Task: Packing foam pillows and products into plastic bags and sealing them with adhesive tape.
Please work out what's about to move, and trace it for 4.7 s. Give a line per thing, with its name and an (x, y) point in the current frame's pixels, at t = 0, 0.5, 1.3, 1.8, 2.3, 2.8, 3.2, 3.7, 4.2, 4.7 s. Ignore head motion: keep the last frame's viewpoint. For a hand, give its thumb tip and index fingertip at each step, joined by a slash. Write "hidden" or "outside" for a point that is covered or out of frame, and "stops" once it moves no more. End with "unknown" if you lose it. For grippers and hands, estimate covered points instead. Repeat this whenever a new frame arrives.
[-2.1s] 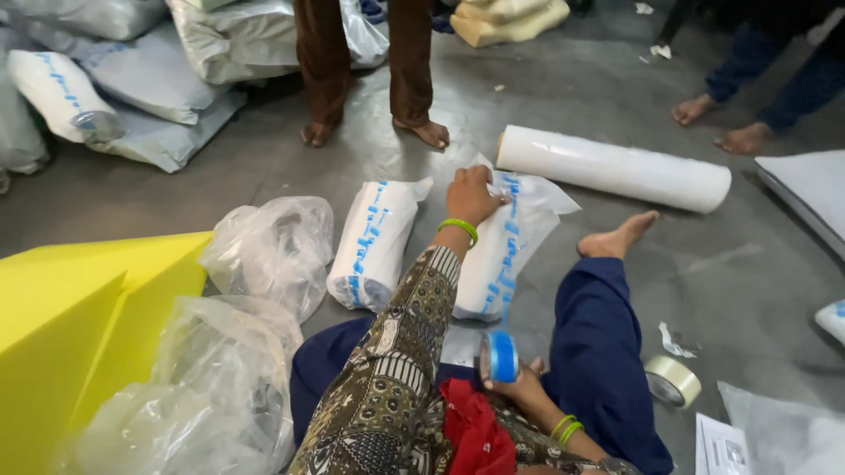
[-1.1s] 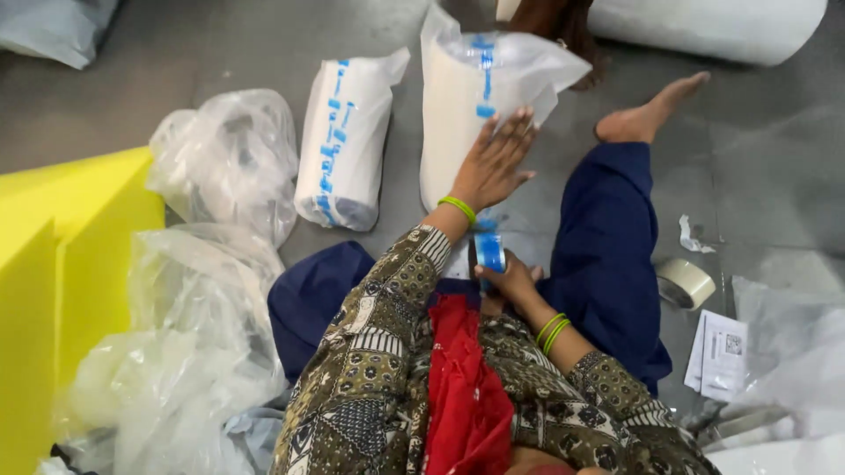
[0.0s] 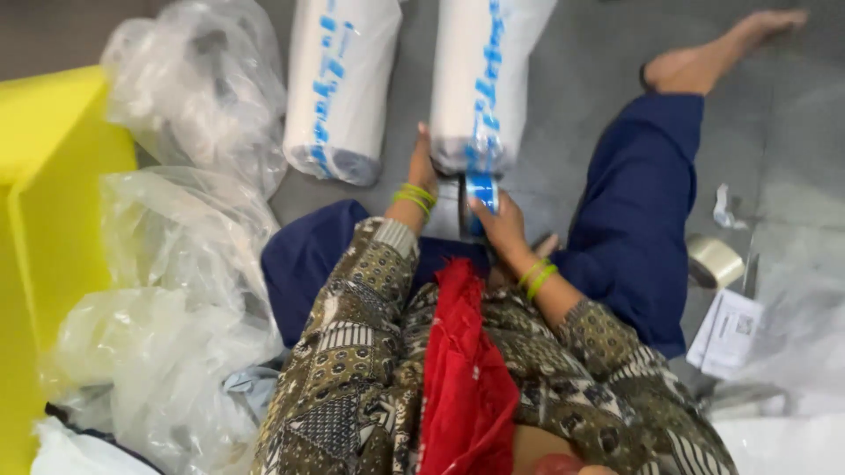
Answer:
blue printed tape roll: (479, 203) (537, 221) (645, 138) (647, 155) (638, 157) (582, 64) (568, 97) (525, 176) (520, 223) (497, 213)
white bagged roll with blue tape: (483, 73) (484, 137) (558, 192) (558, 192) (558, 192) (518, 169) (497, 180) (516, 139) (539, 148) (542, 144)
left hand: (424, 129)/(444, 132) (441, 183)/(483, 181) (235, 182)/(207, 168) (319, 175)/(295, 156) (332, 163)/(298, 142) (490, 182)/(461, 120) (519, 188)/(496, 123) (496, 130)/(505, 97) (507, 175)/(508, 110) (500, 255)/(479, 181)
right hand: (475, 201)/(483, 201) (536, 251)/(538, 208) (640, 177)/(626, 133) (644, 197)/(630, 163) (637, 202)/(631, 162) (590, 84)/(581, 76) (609, 112)/(641, 73) (558, 173)/(541, 157) (520, 224)/(511, 223) (506, 253)/(504, 235)

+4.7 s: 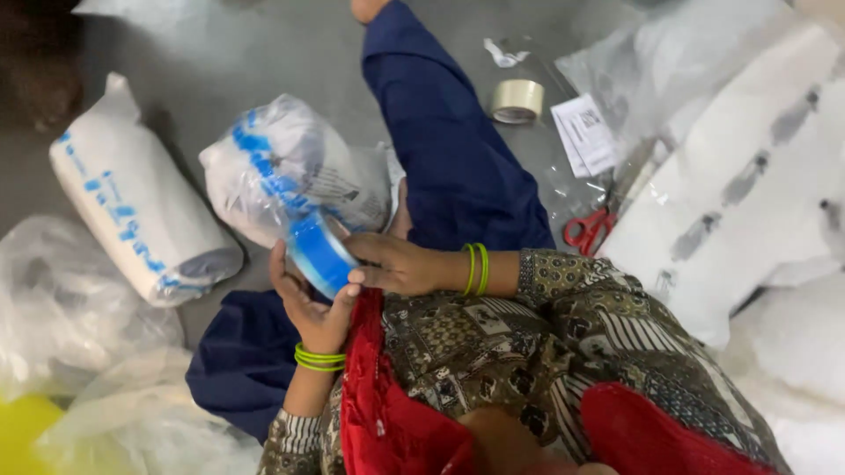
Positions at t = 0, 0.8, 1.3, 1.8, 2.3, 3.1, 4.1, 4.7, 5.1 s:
blue printed tape roll: (322, 256) (341, 310) (387, 288) (388, 261) (389, 267) (397, 261) (386, 274) (387, 271) (362, 287)
white bagged roll with blue tape: (293, 172) (298, 222) (322, 174) stops
red-handled scissors: (601, 218) hidden hidden (607, 194) (592, 222) (580, 196) (499, 230) (601, 182) (549, 196)
left hand: (356, 285)/(284, 245) (365, 292)/(319, 252) (381, 267)/(378, 252) (365, 267)/(364, 249) (376, 264)/(371, 246) (409, 259)/(399, 230) (402, 265)/(393, 239) (396, 277)/(397, 268) (374, 298)/(374, 291)
right hand: (357, 281)/(350, 260) (236, 224)/(207, 168) (409, 97)/(385, 79) (612, 170)/(611, 165) (581, 216)/(593, 219) (611, 246)/(583, 219) (536, 265)/(520, 218) (599, 224)/(595, 223) (523, 240)/(499, 203)

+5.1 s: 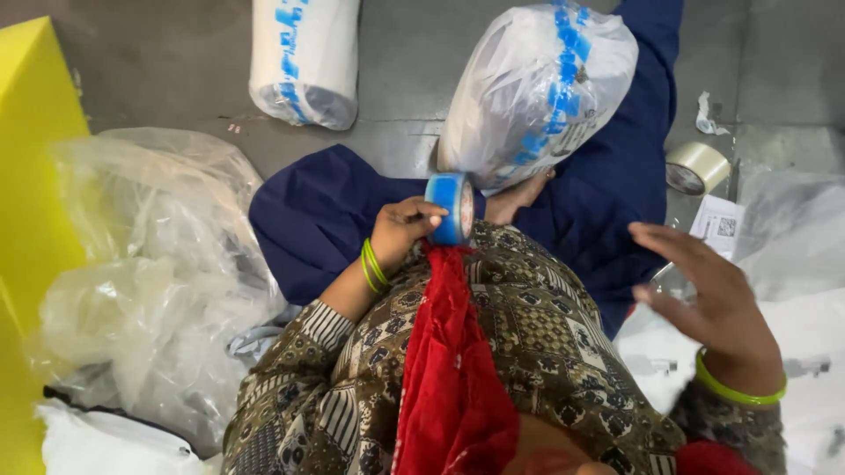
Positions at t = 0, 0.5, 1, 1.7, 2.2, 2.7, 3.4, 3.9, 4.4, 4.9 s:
blue printed tape roll: (449, 208) (429, 207) (400, 206) (279, 151) (240, 162) stops
white bagged roll with blue tape: (539, 95) (539, 95) (472, 6) (463, 30) (471, 30) (436, 8) outside (490, 16) (515, 18) (515, 18)
white bagged roll with blue tape: (305, 53) (305, 53) (305, 53) (305, 53) (305, 53) (305, 53) outside (391, 33) (407, 31) (431, 31)
paper shipping label with QR code: (720, 227) (720, 227) (720, 227) (720, 227) (720, 227) (720, 227) (720, 227) (720, 227) (720, 227) (673, 193)
left hand: (438, 222)/(443, 217) (421, 214)/(423, 205) (391, 206)/(390, 200) (226, 145)/(228, 145) (245, 185)/(241, 178) (227, 210)/(206, 210) (320, 55)/outside (410, 96)/(339, 40) (386, 54)/(359, 36) (402, 78)/(378, 50)
right hand: (630, 286)/(633, 239) (499, 269)/(471, 231) (443, 131)/(453, 72) (462, 137)/(466, 91) (473, 141)/(475, 90) (451, 121)/(448, 80) (463, 69)/outside (471, 98)/(532, 26) (632, 72)/(630, 72) (661, 69)/(675, 61)

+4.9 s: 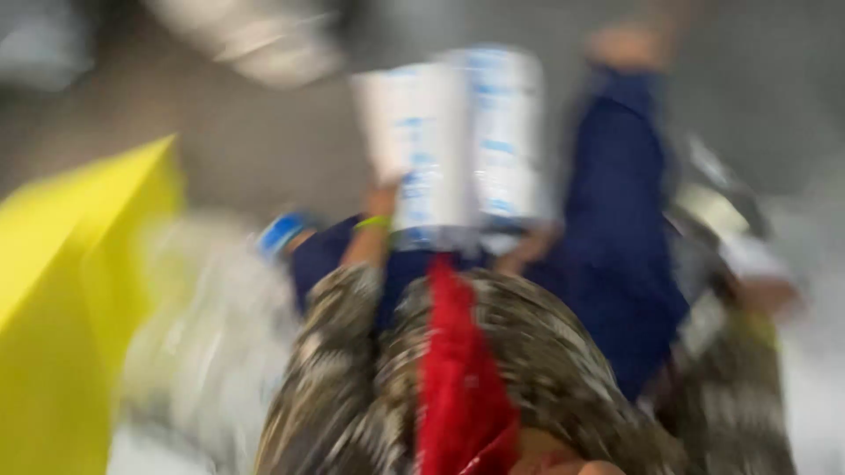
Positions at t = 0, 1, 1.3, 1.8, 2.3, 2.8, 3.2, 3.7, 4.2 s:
white bagged roll with blue tape: (506, 135) (506, 135) (506, 135) (502, 158) (481, 168) (492, 157) (499, 143) stops
white bagged roll with blue tape: (416, 152) (410, 175) stops
paper shipping label with QR code: (649, 275) (504, 213) (399, 246) (363, 208) (401, 237) (405, 229) (436, 249) (446, 252) (435, 230)
paper shipping label with QR code: hidden hidden hidden hidden hidden hidden hidden (459, 241) (524, 194)
left hand: (392, 189)/(374, 169) (485, 288)/(469, 232) (437, 253)/(413, 227) (367, 198)/(365, 198) (392, 220)/(380, 218) (399, 222)/(394, 219) (415, 236)/(432, 231) (434, 237)/(440, 240) (406, 214)/(417, 213)
right hand: (617, 169)/(630, 162) (486, 256)/(483, 219) (428, 263)/(413, 241) (514, 223)/(525, 207) (479, 266)/(496, 207) (493, 255)/(502, 219) (454, 264)/(461, 238) (464, 262)/(472, 252) (541, 194)/(550, 184)

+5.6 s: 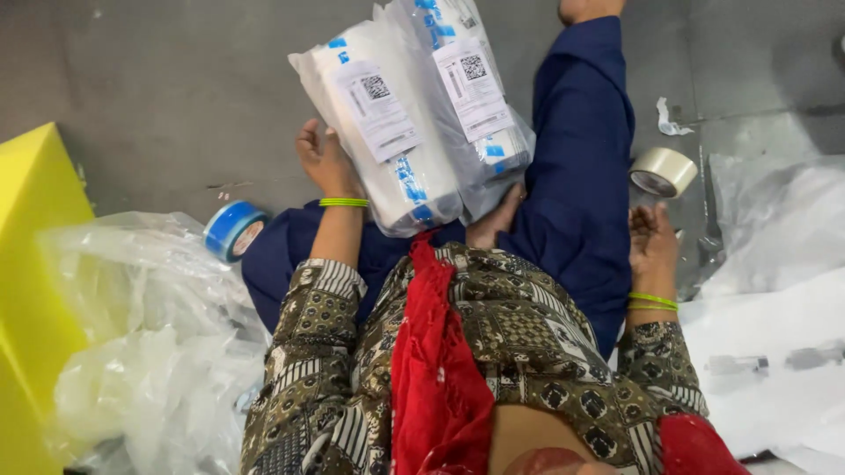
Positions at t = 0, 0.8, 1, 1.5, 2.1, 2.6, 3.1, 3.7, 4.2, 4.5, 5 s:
clear tape roll: (663, 173) (652, 176) (708, 142) (545, 151) (430, 239) (432, 255) (438, 261) (440, 264) (443, 259) (442, 257) (453, 253)
paper shipping label with QR code: (376, 111) (376, 111) (376, 111) (376, 111) (376, 111) (376, 111) (471, 90) (443, 119) (426, 120) (410, 144) (426, 142)
left hand: (333, 132)/(318, 125) (433, 176)/(420, 142) (455, 160)/(447, 119) (452, 158)/(452, 131) (419, 205)/(432, 200) (421, 210)/(431, 214) (436, 214)/(442, 217) (437, 215)/(440, 218) stops
right hand: (665, 203)/(645, 209) (673, 176)/(659, 174) (716, 161)/(707, 152) (581, 178)/(568, 157) (480, 251)/(469, 237) (455, 173)/(461, 136) (455, 142)/(441, 120) (452, 124)/(452, 111) (444, 150)/(456, 146) (428, 166)/(441, 165) (421, 201)/(423, 174)

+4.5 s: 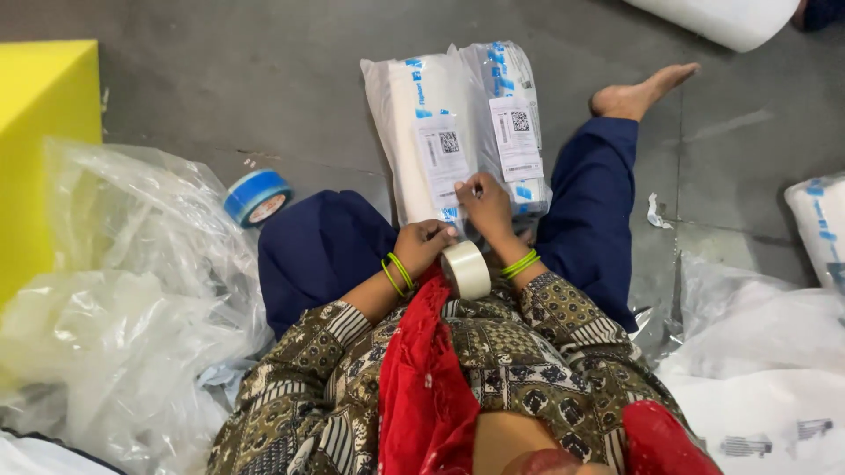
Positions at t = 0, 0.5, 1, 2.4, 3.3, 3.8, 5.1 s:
clear tape roll: (465, 269) (472, 269) (476, 272) (511, 253) (552, 235) (505, 259) (674, 402)
paper shipping label with QR code: (445, 161) (461, 163) (448, 144) hidden hidden hidden hidden
left hand: (453, 231)/(453, 235) (456, 234)/(455, 233) (460, 239)/(458, 238) (495, 227)/(497, 221) (217, 282)/(214, 258) outside (177, 300)/(188, 263)
right hand: (461, 185)/(472, 187) (446, 215)/(455, 190) (466, 196)/(460, 186) (510, 282)/(523, 227) (567, 224)/(567, 221) (520, 268)/(521, 250) outside/(729, 450)

